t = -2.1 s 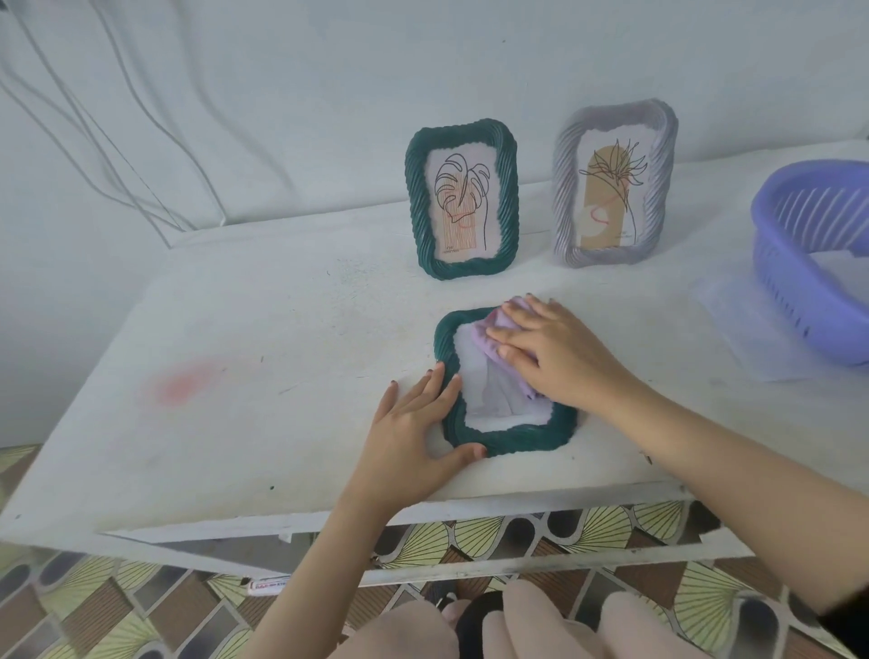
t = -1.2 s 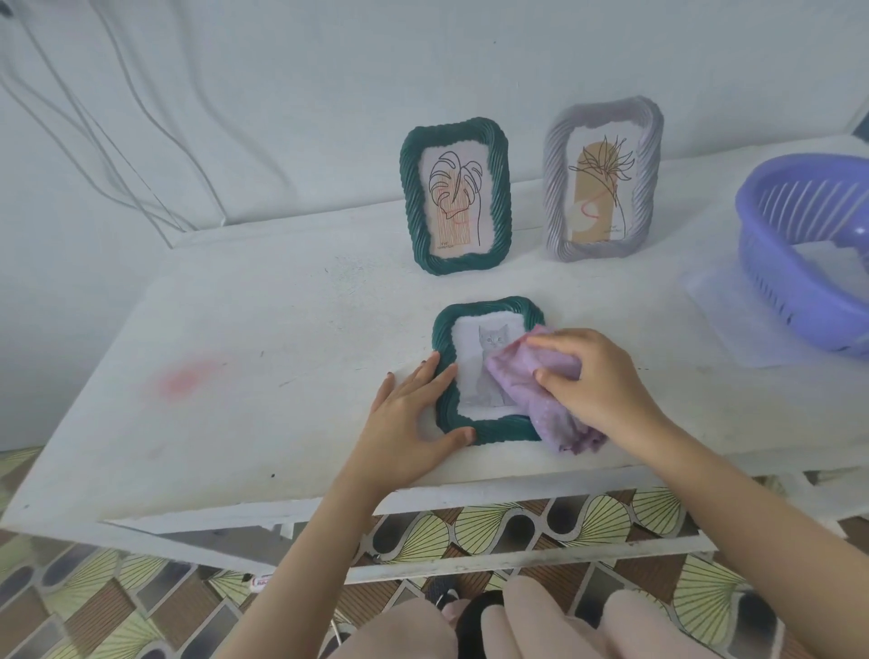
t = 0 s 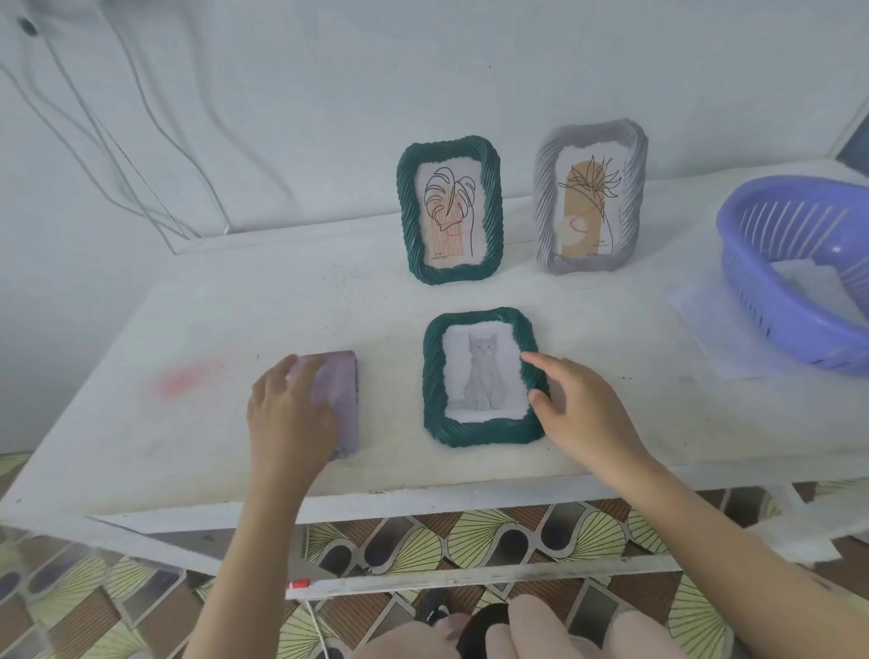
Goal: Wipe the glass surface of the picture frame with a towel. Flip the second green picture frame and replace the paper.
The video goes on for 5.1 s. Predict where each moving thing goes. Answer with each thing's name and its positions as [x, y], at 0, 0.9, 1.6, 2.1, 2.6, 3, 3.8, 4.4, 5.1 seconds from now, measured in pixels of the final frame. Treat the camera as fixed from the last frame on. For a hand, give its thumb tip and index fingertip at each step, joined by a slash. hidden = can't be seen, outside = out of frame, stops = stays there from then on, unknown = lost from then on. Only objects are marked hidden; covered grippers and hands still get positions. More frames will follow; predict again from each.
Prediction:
green rope-edged picture frame: [485, 375] [486, 360] [460, 353] [340, 260] [310, 234] [310, 223] [314, 233] stops
green rope-edged picture frame: [451, 209] [451, 209] [451, 209] [451, 209] [451, 209] [451, 209] [451, 209] [459, 224] [484, 265]
paper with leaf drawing: [451, 212] [451, 212] [451, 212] [451, 212] [451, 212] [451, 212] [451, 212] [458, 227] [481, 276]
left hand: [310, 406]/[319, 358] [428, 389]/[425, 338] [398, 390]/[394, 326] [289, 301]/[266, 231] [263, 271]/[247, 205] [268, 262]/[253, 200] [310, 241]/[319, 200] [409, 264]/[405, 206] [467, 213]/[428, 210]
right hand: [532, 387]/[522, 345] [547, 400]/[538, 318] [520, 339]/[520, 257] [375, 217]/[364, 166] [339, 214]/[331, 164] [340, 208]/[331, 155] [436, 226]/[435, 183] [503, 241]/[506, 189] [509, 271]/[523, 209]

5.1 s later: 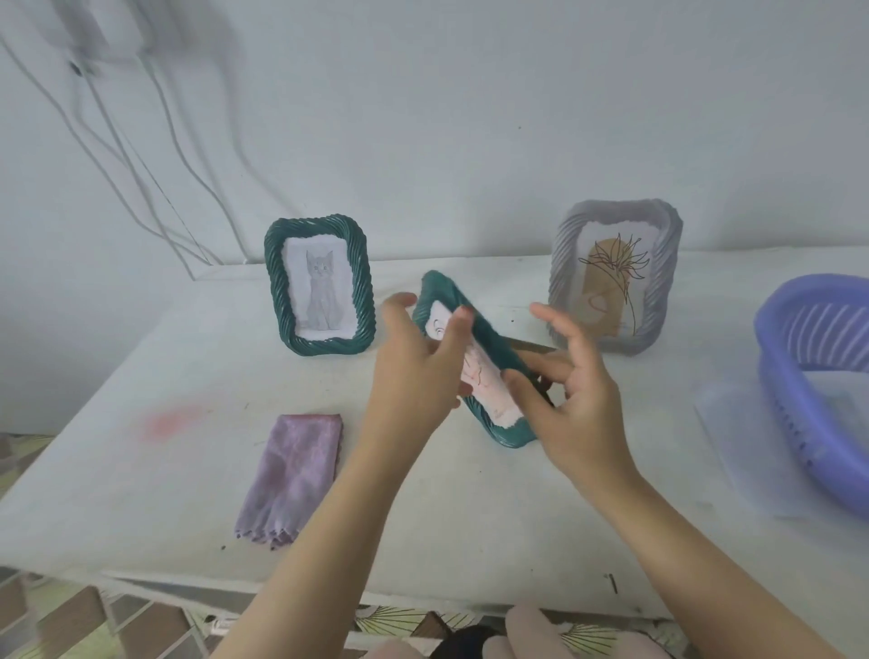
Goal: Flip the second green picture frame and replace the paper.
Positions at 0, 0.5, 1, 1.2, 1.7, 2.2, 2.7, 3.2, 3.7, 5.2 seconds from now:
green rope-edged picture frame: [478, 360] [441, 390] [465, 430] [469, 439] stops
brown cardboard frame backing: hidden [444, 391] [464, 429] [467, 438] stops
left hand: [463, 306]/[425, 293] [389, 354]/[383, 304] [397, 394]/[404, 361] [398, 405]/[412, 379] [465, 477]/[431, 377] [465, 484]/[434, 365] [467, 483]/[441, 361] [458, 482]/[433, 392] [436, 523]/[430, 492] [468, 491]/[420, 398]
right hand: [504, 372]/[524, 309] [531, 355]/[526, 327] [524, 425]/[531, 372] [524, 432]/[532, 380] [477, 461]/[508, 372] [481, 450]/[506, 371] [474, 452]/[498, 361] [487, 469]/[502, 388] [509, 525]/[515, 492] [505, 433]/[506, 400]

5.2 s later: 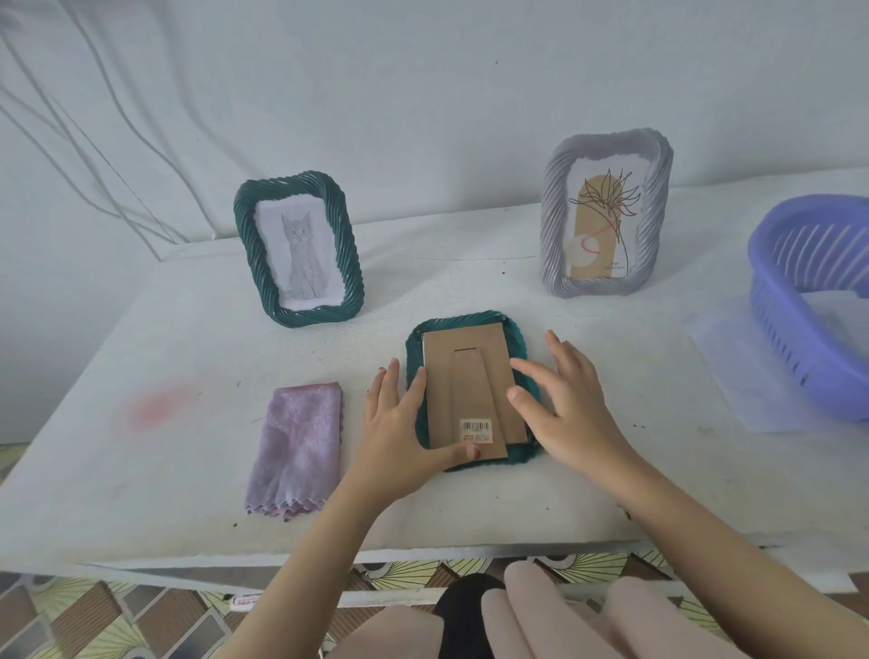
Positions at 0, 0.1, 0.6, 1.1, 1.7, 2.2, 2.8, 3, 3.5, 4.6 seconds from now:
brown cardboard frame backing: [472, 389] [472, 388] [467, 378] [458, 364] [440, 259] [440, 284] stops
paper with leaf drawing: hidden hidden hidden [472, 389] [472, 389] [472, 389] [471, 390] [475, 389] [472, 382] [662, 345]
purple plastic basket: [819, 299] [819, 299] [819, 299] [819, 299] [819, 299] [819, 299] [819, 299] [819, 299] [819, 299] outside
left hand: [478, 443]/[419, 357] [479, 443]/[420, 357] [482, 449]/[435, 342] [453, 413]/[457, 360] [427, 282]/[423, 247] [427, 293]/[416, 272] [453, 412]/[441, 334] [457, 411]/[440, 334] [454, 408]/[434, 334] [616, 338]/[639, 307]
right hand: [510, 382]/[507, 350] [507, 382]/[504, 350] [509, 372]/[501, 344] [528, 376]/[511, 349] [533, 394]/[520, 370] [532, 394]/[518, 367] [494, 382]/[497, 346] [493, 381]/[497, 349] [494, 378]/[498, 349] outside/[825, 365]

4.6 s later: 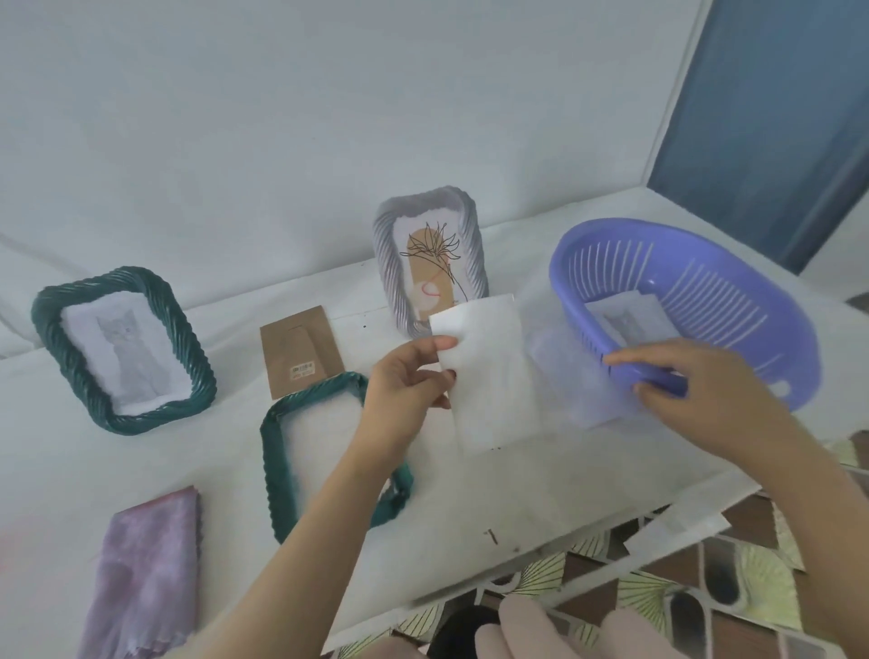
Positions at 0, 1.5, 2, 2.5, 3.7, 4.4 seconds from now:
paper with leaf drawing: [486, 374] [569, 377] [581, 387] stops
paper with cat drawing: [633, 323] [633, 323] [633, 323] [646, 333] [551, 366] [318, 455]
purple plastic basket: [686, 315] [637, 310] stops
left hand: [447, 377]/[457, 346] [548, 368]/[545, 344] [623, 309]/[599, 265] [643, 352]/[625, 311] [489, 369]/[503, 337] [286, 446]/[282, 420]
right hand: [636, 383]/[601, 364] [660, 384]/[629, 358] [681, 319]/[650, 308] [693, 355]/[672, 318] [570, 374]/[551, 341] [377, 420]/[360, 415]

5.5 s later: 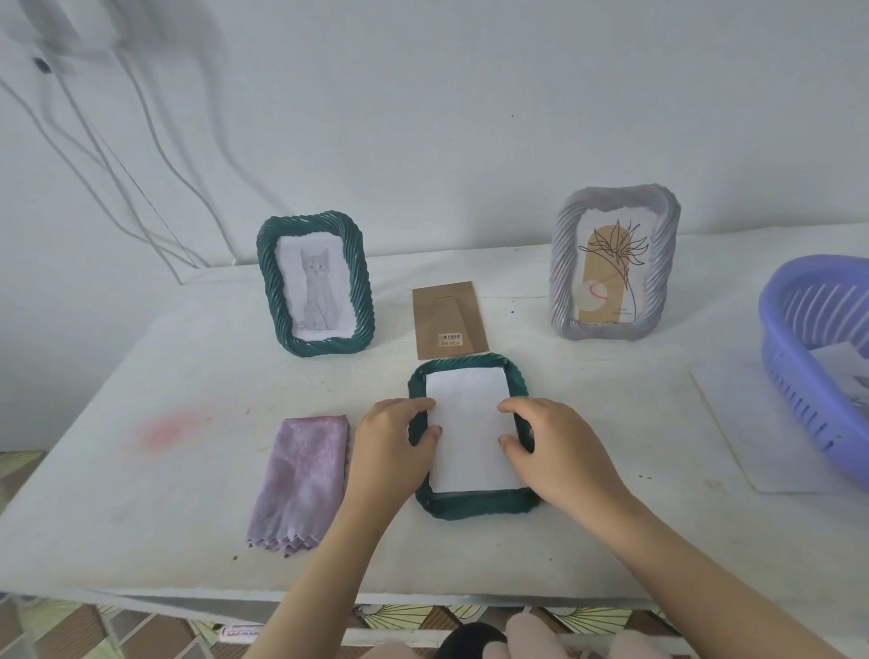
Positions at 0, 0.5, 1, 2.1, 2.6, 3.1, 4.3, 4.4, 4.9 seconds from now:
brown cardboard frame backing: [449, 321] [449, 321] [447, 319] [457, 313] [486, 418] [478, 434] stops
paper with cat drawing: [472, 429] [469, 426] [438, 425] [438, 425] [438, 425] [438, 425] hidden hidden hidden
left hand: [432, 420]/[431, 393] [427, 406]/[429, 381] [434, 339]/[418, 308] [432, 338]/[428, 309] [455, 443]/[454, 400] [445, 515]/[426, 408] [466, 490]/[439, 420] [467, 489]/[437, 404] [469, 448]/[424, 363]
right hand: [501, 426]/[495, 391] [502, 407]/[498, 378] [475, 330]/[484, 298] [498, 345]/[476, 299] [514, 403]/[512, 367] [505, 420]/[504, 384] [496, 423]/[503, 381] [495, 426]/[503, 368] [492, 430]/[507, 344]

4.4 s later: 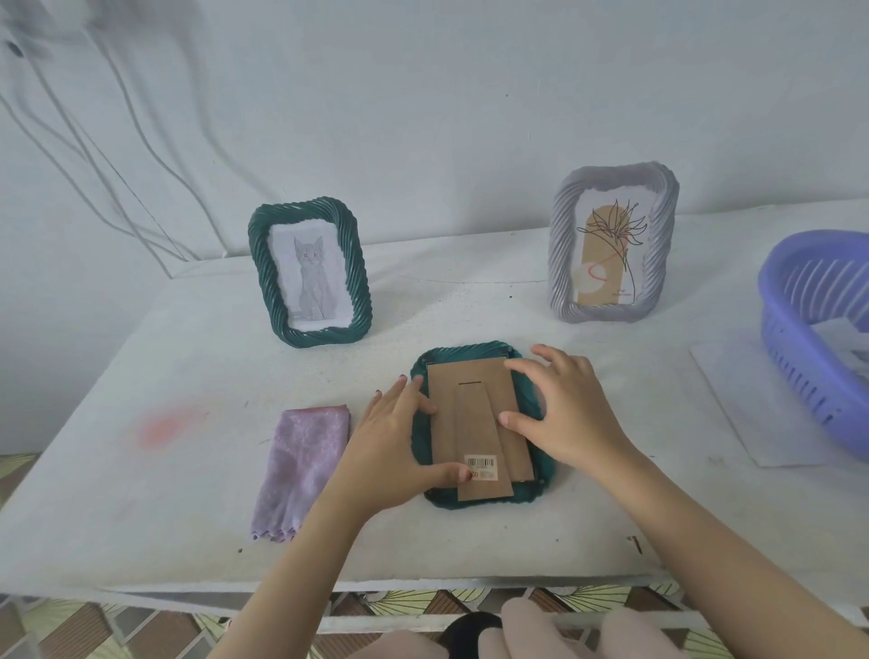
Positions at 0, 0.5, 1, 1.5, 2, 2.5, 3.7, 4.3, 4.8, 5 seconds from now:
green rope-edged picture frame: [481, 424] [481, 424] [481, 424] [481, 424] [481, 424] [481, 424] [481, 424] [458, 397] [456, 388] [473, 401]
brown cardboard frame backing: [478, 425] [478, 423] [478, 423] [478, 423] [478, 423] [478, 423] [478, 423] [457, 361] hidden hidden
paper with cat drawing: hidden hidden hidden hidden hidden hidden hidden hidden [463, 385] [477, 397]
left hand: [472, 473]/[438, 390] [473, 433]/[423, 350] [474, 439]/[435, 341] [470, 437]/[446, 357] [468, 436]/[473, 408] [444, 483]/[474, 430] [450, 463]/[471, 430] [528, 406]/[484, 330] [404, 372]/[420, 322] [418, 399]/[407, 352]
right hand: [497, 410]/[504, 352] [495, 414]/[507, 328] [495, 414]/[500, 335] [496, 414]/[495, 344] [498, 414]/[486, 379] [523, 472]/[496, 428] [523, 467]/[494, 435] [581, 353]/[530, 336] [515, 389]/[513, 352] [519, 406]/[526, 356]

